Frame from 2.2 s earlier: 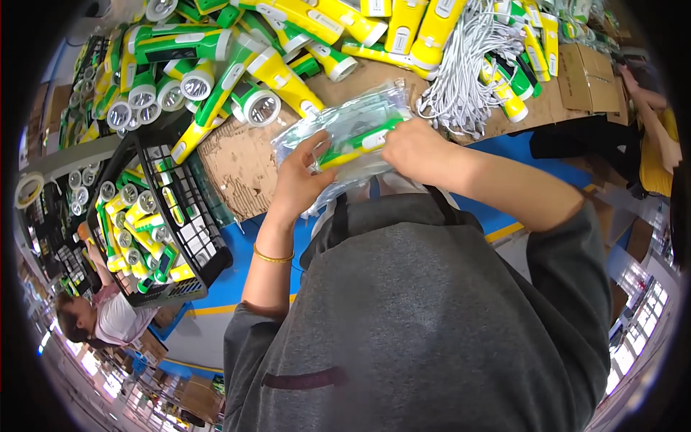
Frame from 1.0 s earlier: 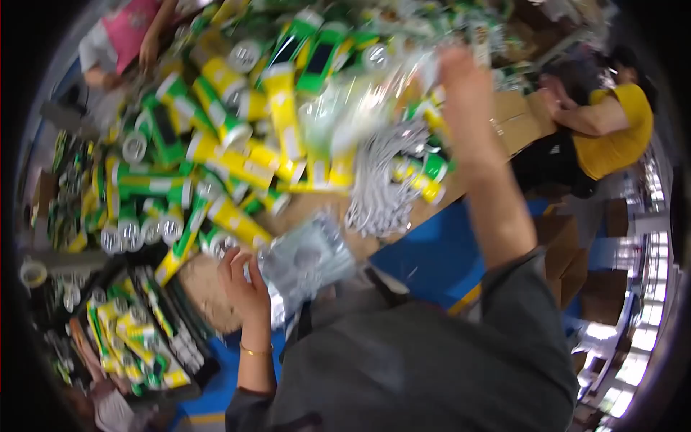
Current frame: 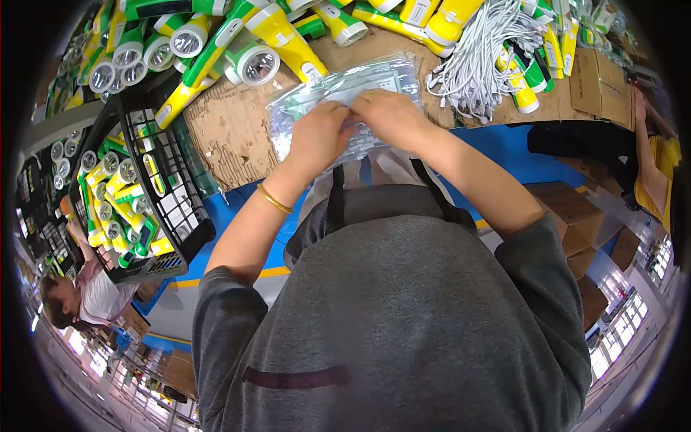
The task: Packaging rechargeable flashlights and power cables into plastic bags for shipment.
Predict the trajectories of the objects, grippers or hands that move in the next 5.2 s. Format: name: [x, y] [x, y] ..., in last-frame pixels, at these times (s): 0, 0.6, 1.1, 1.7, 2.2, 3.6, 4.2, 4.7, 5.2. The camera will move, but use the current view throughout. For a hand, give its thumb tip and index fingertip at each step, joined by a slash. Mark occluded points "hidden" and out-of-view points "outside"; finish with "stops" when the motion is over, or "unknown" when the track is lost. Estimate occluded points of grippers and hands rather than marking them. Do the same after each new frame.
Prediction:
left hand: [346, 122]/[346, 117] [369, 118]/[363, 115] [312, 133]/[306, 124] [309, 226]/[301, 216] [281, 196]/[278, 199] [315, 284]/[321, 284] [315, 265]/[320, 266] [295, 248]/[296, 250] [347, 140]/[349, 126]
right hand: [364, 117]/[361, 113] [408, 105]/[400, 93] [433, 94]/[434, 86] [437, 189]/[434, 188] [441, 160]/[441, 158] [477, 236]/[462, 237] [468, 246]/[463, 248] [476, 232]/[474, 233] [389, 134]/[381, 125]

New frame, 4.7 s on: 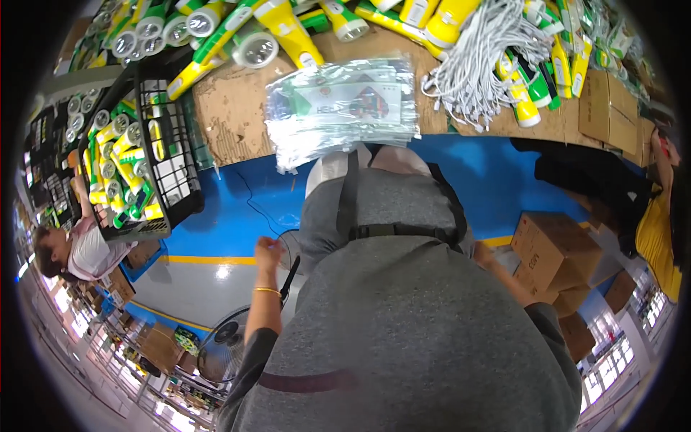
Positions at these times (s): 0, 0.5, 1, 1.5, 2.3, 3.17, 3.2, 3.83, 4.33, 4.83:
clear plastic bag: [343, 104] [349, 103] [347, 96] [347, 111] [348, 100] [356, 104] [351, 106] [350, 104] [354, 94] [593, 26]
green and yellow flashlight: hidden hidden hidden hidden [332, 121] [364, 96] [358, 97] [355, 101] [353, 92] hidden
left hand: [285, 233]/[285, 235] [345, 129]/[348, 116] [349, 114]/[342, 110] [296, 123]/[297, 117] [309, 132]/[310, 94] [327, 110]/[325, 77] [328, 112]/[327, 80] [325, 118]/[324, 81] [319, 94]/[323, 74] [321, 104]/[313, 87]
right hand: [467, 250]/[465, 251] [387, 130]/[381, 120] [391, 104]/[387, 91] [406, 118]/[407, 106] [362, 127]/[346, 103] outside [353, 7]/[335, 8] [402, 99]/[399, 97] [410, 89]/[406, 82] unknown

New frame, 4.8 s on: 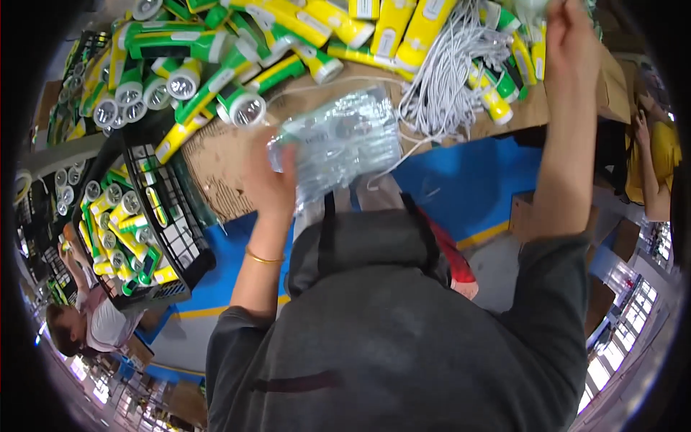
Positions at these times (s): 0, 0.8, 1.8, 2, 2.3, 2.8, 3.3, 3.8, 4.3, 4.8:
clear plastic bag: [340, 138] [331, 137] [326, 142] [328, 138] [325, 140] [323, 142] [342, 122] [320, 150] [323, 156] [335, 149]
green and yellow flashlight: [292, 19] [292, 19] [292, 19] [292, 19] [292, 19] [264, 7] [243, 150] [322, 151] [315, 154] [335, 142]
white power cable: hidden [429, 27] [357, 71] [357, 62] [357, 62] [357, 62] [357, 62] [350, 60] [323, 140] [345, 158]
left hand: [305, 155]/[295, 141] [338, 157]/[337, 148] [329, 159]/[327, 156] [339, 154]/[341, 147] [332, 153]/[327, 148] [280, 169]/[280, 164] [288, 181]/[295, 165] [287, 176]/[298, 150] [305, 177]/[299, 141] [290, 173]/[286, 140]
right hand: [561, 5]/outside [428, 31]/[428, 19] [376, 145]/[374, 140] [386, 133]/[382, 125] [365, 144]/[359, 132] [301, 38]/[308, 15] [287, 166]/[274, 110] [350, 93]/[355, 85] [313, 136]/[312, 131] [382, 139]/[373, 120]

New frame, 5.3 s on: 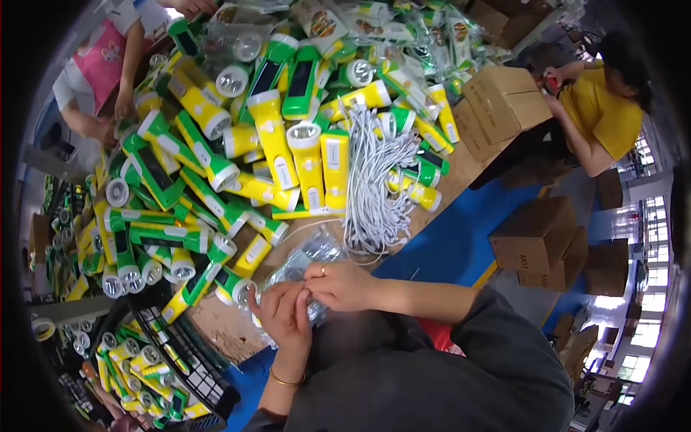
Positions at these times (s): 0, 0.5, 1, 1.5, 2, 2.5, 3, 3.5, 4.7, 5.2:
clear plastic bag: [302, 275] [423, 74] hidden hidden hidden hidden hidden hidden hidden hidden
clear plastic bag: hidden [309, 275] [298, 282] [300, 279] [297, 285] [307, 302] [302, 296] [308, 296] stops
green and yellow flashlight: [233, 286] [233, 286] [233, 286] [233, 286] [233, 286] [233, 286] [270, 324] [300, 314] [305, 295] [301, 301]
white power cable: hidden hidden hidden hidden hidden hidden hidden hidden [289, 263] [321, 284]
left hand: [306, 293]/[299, 283] [297, 311]/[290, 301] [300, 310]/[298, 300] [297, 301]/[296, 296] [303, 297]/[298, 295] [283, 324]/[280, 322] [281, 323]/[284, 308] [281, 325]/[281, 295] [287, 309]/[275, 289] [292, 314]/[283, 290]
right hand: [313, 295]/[308, 291] [414, 20]/[405, 17] [318, 295]/[312, 289] [310, 293]/[309, 292] [327, 278]/[321, 271] [273, 276]/[274, 255] [301, 308]/[272, 288] [333, 298]/[309, 289] [303, 252]/[285, 243] [344, 291]/[346, 289]

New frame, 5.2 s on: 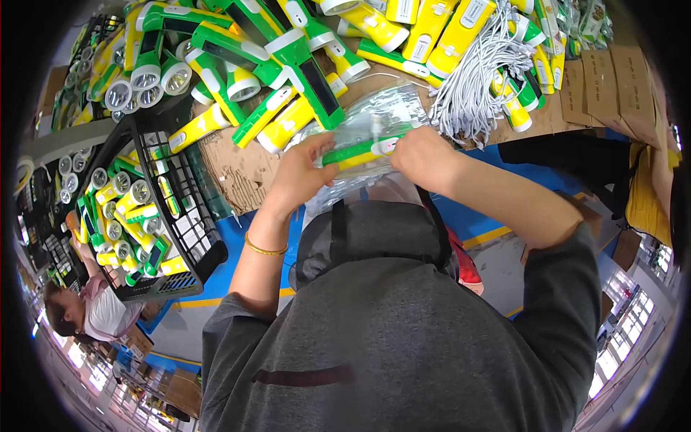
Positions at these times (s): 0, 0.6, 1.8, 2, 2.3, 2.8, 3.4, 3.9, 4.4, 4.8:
clear plastic bag: [362, 151] [353, 138] [362, 138] [366, 137] [373, 130] [595, 20] hidden hidden hidden hidden
green and yellow flashlight: [362, 149] [340, 144] [331, 152] [335, 149] [336, 151] hidden hidden hidden hidden hidden
clear plastic bag: hidden hidden hidden hidden hidden [375, 128] [360, 136] [355, 143] [363, 153] [365, 137]
green and yellow flashlight: [308, 80] [308, 80] [308, 80] [308, 80] [308, 80] [308, 80] [308, 80] [308, 80] [309, 72] [314, 187]
left hand: [332, 166]/[331, 136] [318, 165]/[317, 135] [396, 150]/[401, 133] [387, 143]/[393, 129] [411, 125]/[412, 112] [356, 171]/[349, 149] [355, 164]/[357, 154] [369, 165]/[361, 160] [311, 170]/[310, 168] [319, 181]/[322, 154]
right hand: [404, 163]/[406, 161] [365, 163]/[363, 159] [416, 131]/[413, 126] [417, 125]/[416, 122] [416, 123]/[414, 118] unknown

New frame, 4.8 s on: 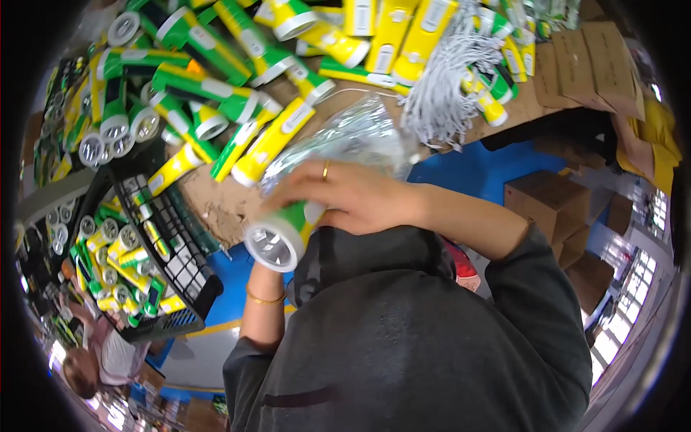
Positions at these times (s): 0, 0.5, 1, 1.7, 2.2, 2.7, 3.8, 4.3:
clear plastic bag: [340, 157] [362, 165] [364, 163] [338, 173] [323, 174] [331, 162] hidden hidden
green and yellow flashlight: [294, 225] [362, 154] [363, 152] [334, 162] [314, 174] [327, 162] hidden hidden
white power cable: hidden [408, 138] [428, 104] [338, 138] [316, 165] [336, 147] hidden hidden
left hand: [300, 207]/[300, 181] [311, 196]/[317, 161] [318, 186]/[312, 155] [294, 189]/[288, 157] [288, 189]/[280, 155] [254, 185]/[252, 159] [322, 188]/[321, 185] [343, 180]/[343, 165]
right hand: [319, 212]/[291, 176] [399, 96]/[419, 88] [468, 29]/[470, 14] [396, 173]/[381, 164] [346, 168]/[322, 161] [381, 146]/[374, 137] [360, 178]/[358, 173] [378, 152]/[370, 148]

